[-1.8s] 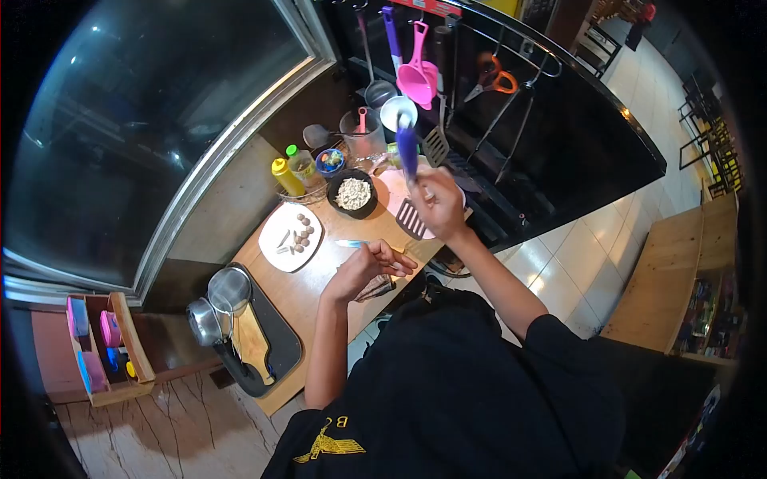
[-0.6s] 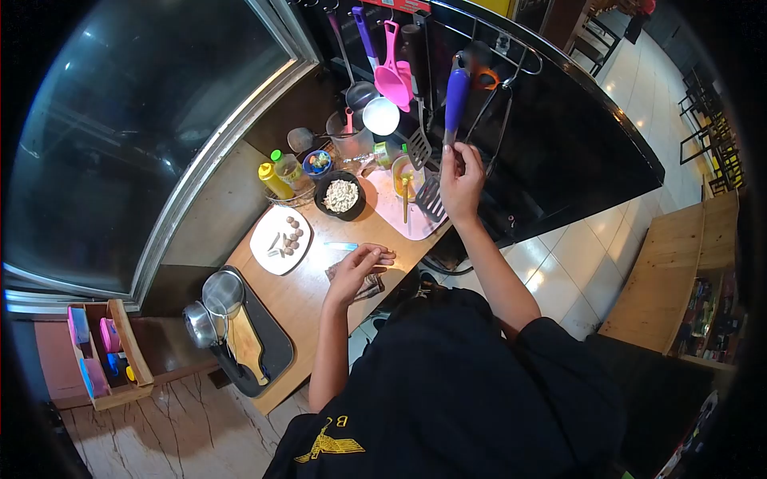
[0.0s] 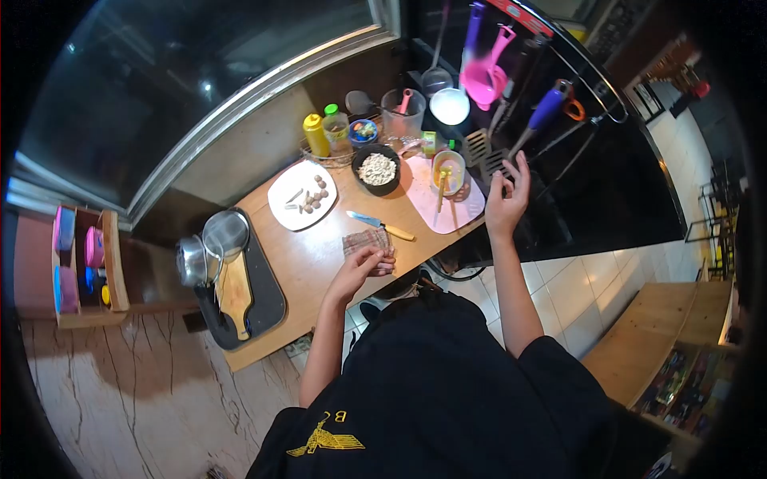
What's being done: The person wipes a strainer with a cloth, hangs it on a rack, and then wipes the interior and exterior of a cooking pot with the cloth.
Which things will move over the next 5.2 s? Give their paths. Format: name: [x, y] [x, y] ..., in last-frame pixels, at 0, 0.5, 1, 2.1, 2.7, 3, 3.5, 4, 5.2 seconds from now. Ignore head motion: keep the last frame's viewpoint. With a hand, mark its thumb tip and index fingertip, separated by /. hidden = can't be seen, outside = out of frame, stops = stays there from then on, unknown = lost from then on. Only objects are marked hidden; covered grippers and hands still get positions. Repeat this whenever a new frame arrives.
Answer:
metal mesh strainer: [226, 232] [226, 232] [226, 232] [226, 232] [226, 232] [227, 235] [225, 239] [225, 242] [297, 254]
left hand: [380, 251]/[388, 256] [327, 284]/[337, 285] [268, 313]/[276, 312] [221, 310]/[211, 310] [219, 303]/[208, 298] [222, 301]/[215, 299] [231, 301]/[226, 303] [237, 298]/[235, 304] [317, 321]/[314, 327]
right hand: [499, 173]/[518, 154] [409, 197]/[409, 189] [349, 266]/[346, 250] [363, 278]/[357, 247] [360, 277]/[356, 246] [361, 277]/[357, 246] [360, 278]/[356, 243] [356, 277]/[343, 235] [357, 245]/[359, 235]

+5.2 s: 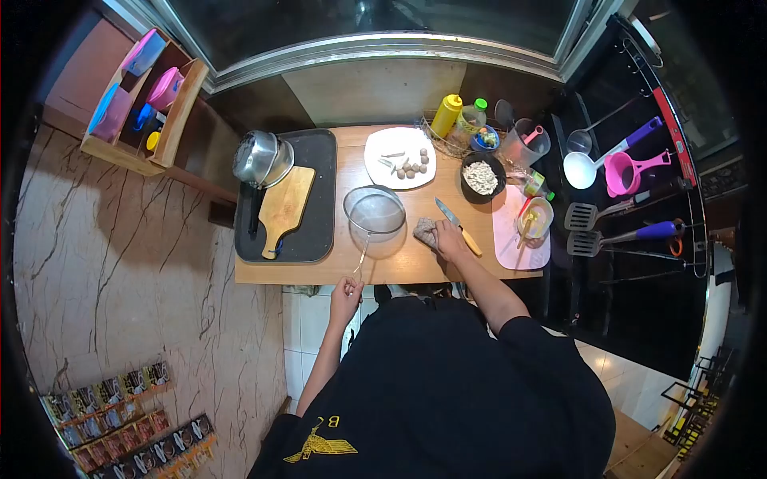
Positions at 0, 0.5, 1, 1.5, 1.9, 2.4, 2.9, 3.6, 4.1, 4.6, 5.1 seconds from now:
checkered cloth: [428, 234] [436, 244] [429, 194] [409, 218] [421, 198] [419, 198] [429, 200] [429, 175] [448, 166] [449, 163] [456, 169]
metal mesh strainer: [375, 210] [388, 214] [419, 226] [415, 227] [428, 235] [434, 238] [429, 237] [435, 205] [447, 202] [447, 199] [438, 198]
left hand: [362, 282]/[356, 287] [375, 286]/[375, 287] [384, 297]/[386, 300] [378, 296]/[378, 300] [382, 301]/[380, 305] [383, 302]/[381, 304] [378, 304]/[376, 308] [390, 268]/[391, 269] [404, 267]/[414, 266] [408, 269]/[420, 273] [397, 264]/[402, 276]
right hand: [431, 233]/[436, 225] [430, 243]/[444, 234] [435, 203]/[432, 185] [413, 226]/[404, 212] [426, 203]/[421, 192] [424, 202]/[419, 192] [436, 208]/[431, 193] [441, 183]/[434, 164] [456, 174]/[450, 155] [457, 173]/[449, 155] [461, 176]/[456, 161]

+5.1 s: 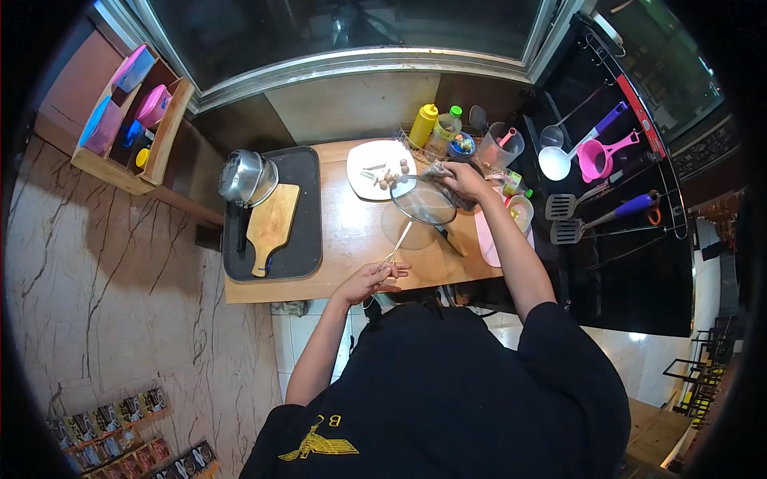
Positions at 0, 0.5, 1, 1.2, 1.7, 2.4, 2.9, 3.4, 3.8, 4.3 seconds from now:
checkered cloth: [437, 174] [450, 173] [457, 186] [458, 184] [460, 187] [413, 211] [408, 197] [408, 185] [453, 182] [472, 209]
metal mesh strainer: [423, 201] [429, 203] [433, 215] [436, 214] [431, 209] [426, 205] [440, 220] [450, 224] [441, 218] [442, 220]
left hand: [390, 267]/[396, 279] [391, 270]/[406, 273] [384, 282]/[396, 288] [382, 279]/[394, 289] [381, 275]/[395, 283] [392, 274]/[402, 280] [400, 278]/[409, 286] [403, 284]/[414, 287] [388, 288]/[395, 297] [385, 286]/[394, 296]
right hand: [443, 180]/[437, 166] [449, 174]/[447, 165] [453, 183]/[452, 176] [454, 183]/[453, 176] [465, 195]/[465, 181] [421, 221]/[411, 203] [413, 204]/[413, 196] [413, 192]/[412, 185] [443, 182]/[438, 173] [466, 193]/[461, 189]

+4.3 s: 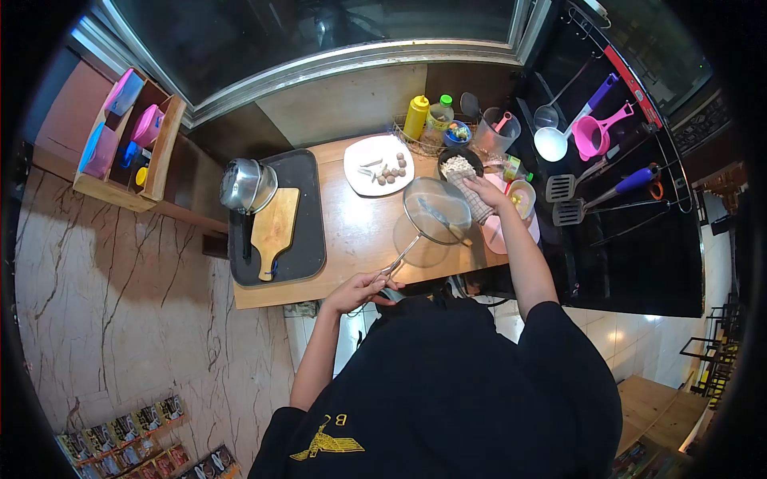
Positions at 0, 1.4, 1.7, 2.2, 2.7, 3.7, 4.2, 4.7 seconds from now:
checkered cloth: [471, 198] [452, 210] [431, 215] [453, 204] [420, 206] [404, 214] [400, 216] [394, 238]
metal mesh strainer: [437, 211] [415, 181] [415, 181] [409, 179] [415, 184] [412, 187] stops
left hand: [385, 281]/[395, 290] [390, 257]/[404, 261] stops
right hand: [463, 181]/[458, 178] [465, 194]/[466, 189] [432, 208]/[438, 193] [456, 206]/[458, 182] [426, 220]/[421, 197] [414, 223]/[404, 206] [410, 226]/[399, 208] [405, 246]/[391, 232]

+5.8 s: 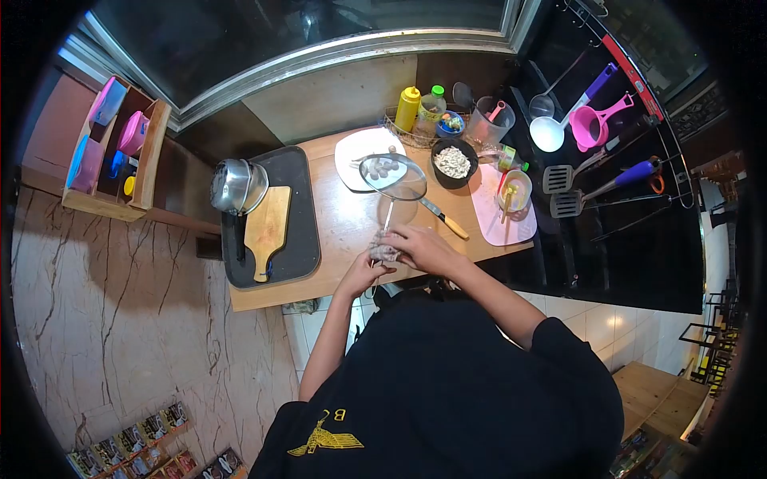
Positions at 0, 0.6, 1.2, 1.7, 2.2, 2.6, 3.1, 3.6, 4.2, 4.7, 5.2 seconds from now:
checkered cloth: [383, 249] [386, 246] [383, 255] [384, 271] [384, 278] [384, 255] [389, 282] [388, 275] [393, 273] [396, 266] [392, 297]
metal mesh strainer: [393, 176] [384, 171] [374, 166] [335, 158] [336, 157] [346, 160] [344, 166] [359, 164] [352, 171] [360, 176] [372, 171]
left hand: [388, 270]/[394, 250] [393, 261]/[393, 239] [356, 228]/[388, 231] [357, 225]/[373, 221] [352, 219]/[368, 227] [363, 220]/[376, 227] [370, 224]/[375, 230] [369, 229]/[385, 229] [377, 233]/[393, 237] [385, 238]/[402, 240] [385, 238]/[399, 241]
right hand: [397, 254]/[381, 243] [401, 251]/[385, 236] [401, 265]/[378, 250] [400, 276]/[380, 269] [399, 283]/[380, 276] [400, 263]/[384, 253] [405, 283]/[385, 278] [404, 276]/[388, 270] [407, 278]/[392, 273] [407, 270]/[391, 263] [404, 298]/[391, 295]

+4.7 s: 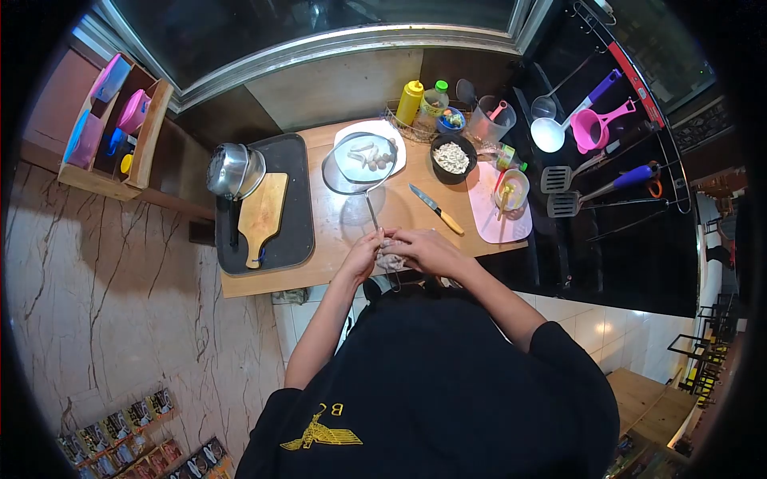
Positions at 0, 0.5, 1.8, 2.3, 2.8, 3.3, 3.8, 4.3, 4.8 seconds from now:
checkered cloth: [392, 255] [386, 286] [388, 275] [393, 273] [391, 274] [387, 276] [371, 283] [371, 291] [376, 276]
metal mesh strainer: [360, 164] [372, 160] [358, 193] [385, 198] [373, 206] [375, 203] [378, 203] [386, 202] [388, 198]
left hand: [382, 227]/[399, 231] [382, 228]/[395, 232] [368, 222]/[372, 237] [371, 233]/[383, 231] [365, 247]/[382, 249] [358, 253]/[374, 255] [362, 248]/[375, 256] [367, 249]/[379, 257] [367, 250]/[383, 256]
right hand: [403, 260]/[387, 252] [399, 288]/[385, 284] [406, 284]/[385, 273] [411, 283]/[390, 271] [407, 285]/[389, 271] [401, 284]/[386, 273] [383, 291]/[366, 279] [382, 300]/[368, 289] [389, 284]/[373, 272]

